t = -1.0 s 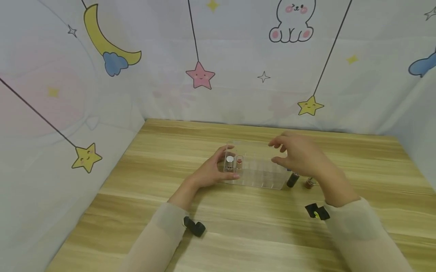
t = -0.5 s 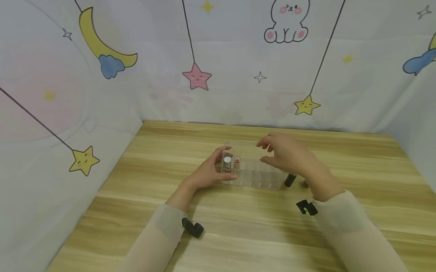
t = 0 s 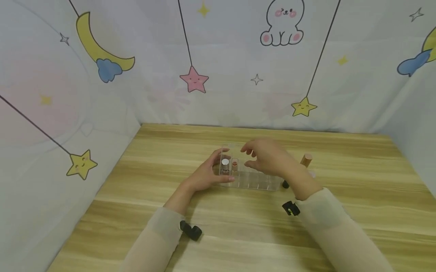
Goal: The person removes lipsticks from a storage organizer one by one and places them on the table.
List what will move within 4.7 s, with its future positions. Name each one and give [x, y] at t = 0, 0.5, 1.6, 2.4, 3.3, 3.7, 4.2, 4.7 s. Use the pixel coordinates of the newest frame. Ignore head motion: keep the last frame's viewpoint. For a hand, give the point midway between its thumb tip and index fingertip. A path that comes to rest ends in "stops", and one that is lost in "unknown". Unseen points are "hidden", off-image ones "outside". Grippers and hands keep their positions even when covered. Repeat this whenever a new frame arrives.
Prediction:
right hand: [240, 158] [232, 161] [228, 163] [228, 163] [229, 161] [229, 159] stops

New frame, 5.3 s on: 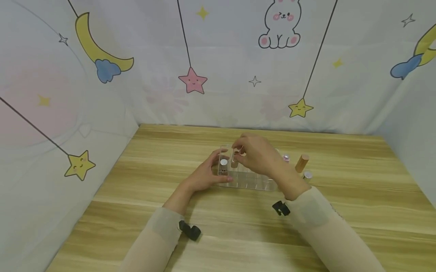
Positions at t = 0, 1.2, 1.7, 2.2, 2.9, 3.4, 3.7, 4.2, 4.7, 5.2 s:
gold lipstick with clear cap: [236, 159] [251, 155] [262, 155] [272, 155] [286, 154] [297, 155] [301, 155] [310, 157] [318, 158] [325, 159]
right hand: [229, 153] [248, 150] [261, 151] [274, 152] [286, 149] [297, 148] [299, 148] [309, 150] [316, 150] [322, 153]

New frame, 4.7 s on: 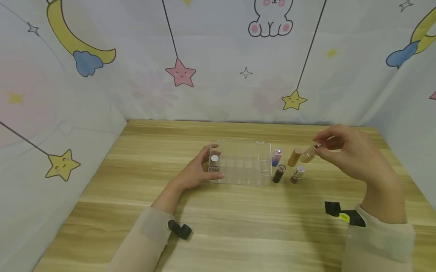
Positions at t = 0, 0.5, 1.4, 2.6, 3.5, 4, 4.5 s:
gold lipstick with clear cap: [311, 153] [317, 155] [321, 160] [319, 166] [318, 171] stops
right hand: [308, 145] [314, 148] [316, 153] [315, 162] [313, 167] [312, 169] [311, 171]

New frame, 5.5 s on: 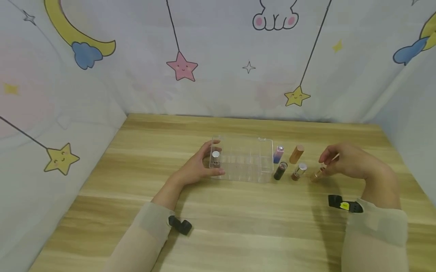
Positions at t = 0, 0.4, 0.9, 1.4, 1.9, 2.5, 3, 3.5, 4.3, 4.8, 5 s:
right hand: [313, 169] [306, 163] [287, 157] [276, 155] [255, 154] [244, 156] [232, 156] [225, 157] [214, 158] stops

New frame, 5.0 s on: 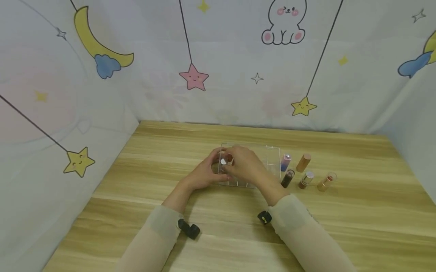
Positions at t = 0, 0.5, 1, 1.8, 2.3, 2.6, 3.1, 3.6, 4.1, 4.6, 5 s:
red lipstick with silver base: [223, 164] [223, 164] [225, 161] [228, 157] [230, 157] [232, 154] [238, 153] [243, 151] [248, 151] [254, 151] [261, 151]
right hand: [221, 164] [220, 162] [222, 158] [224, 155] [226, 153] [229, 152] [236, 150] [241, 148] [247, 148] [254, 147] [260, 146]

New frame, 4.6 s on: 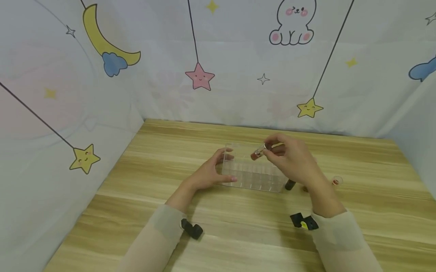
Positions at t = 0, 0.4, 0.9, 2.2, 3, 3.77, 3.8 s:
red lipstick with silver base: [259, 153] [265, 153] [289, 150] [316, 144] [332, 146] [336, 149] [336, 150]
right hand: [259, 149] [265, 147] [289, 145] [320, 141] [335, 142] stops

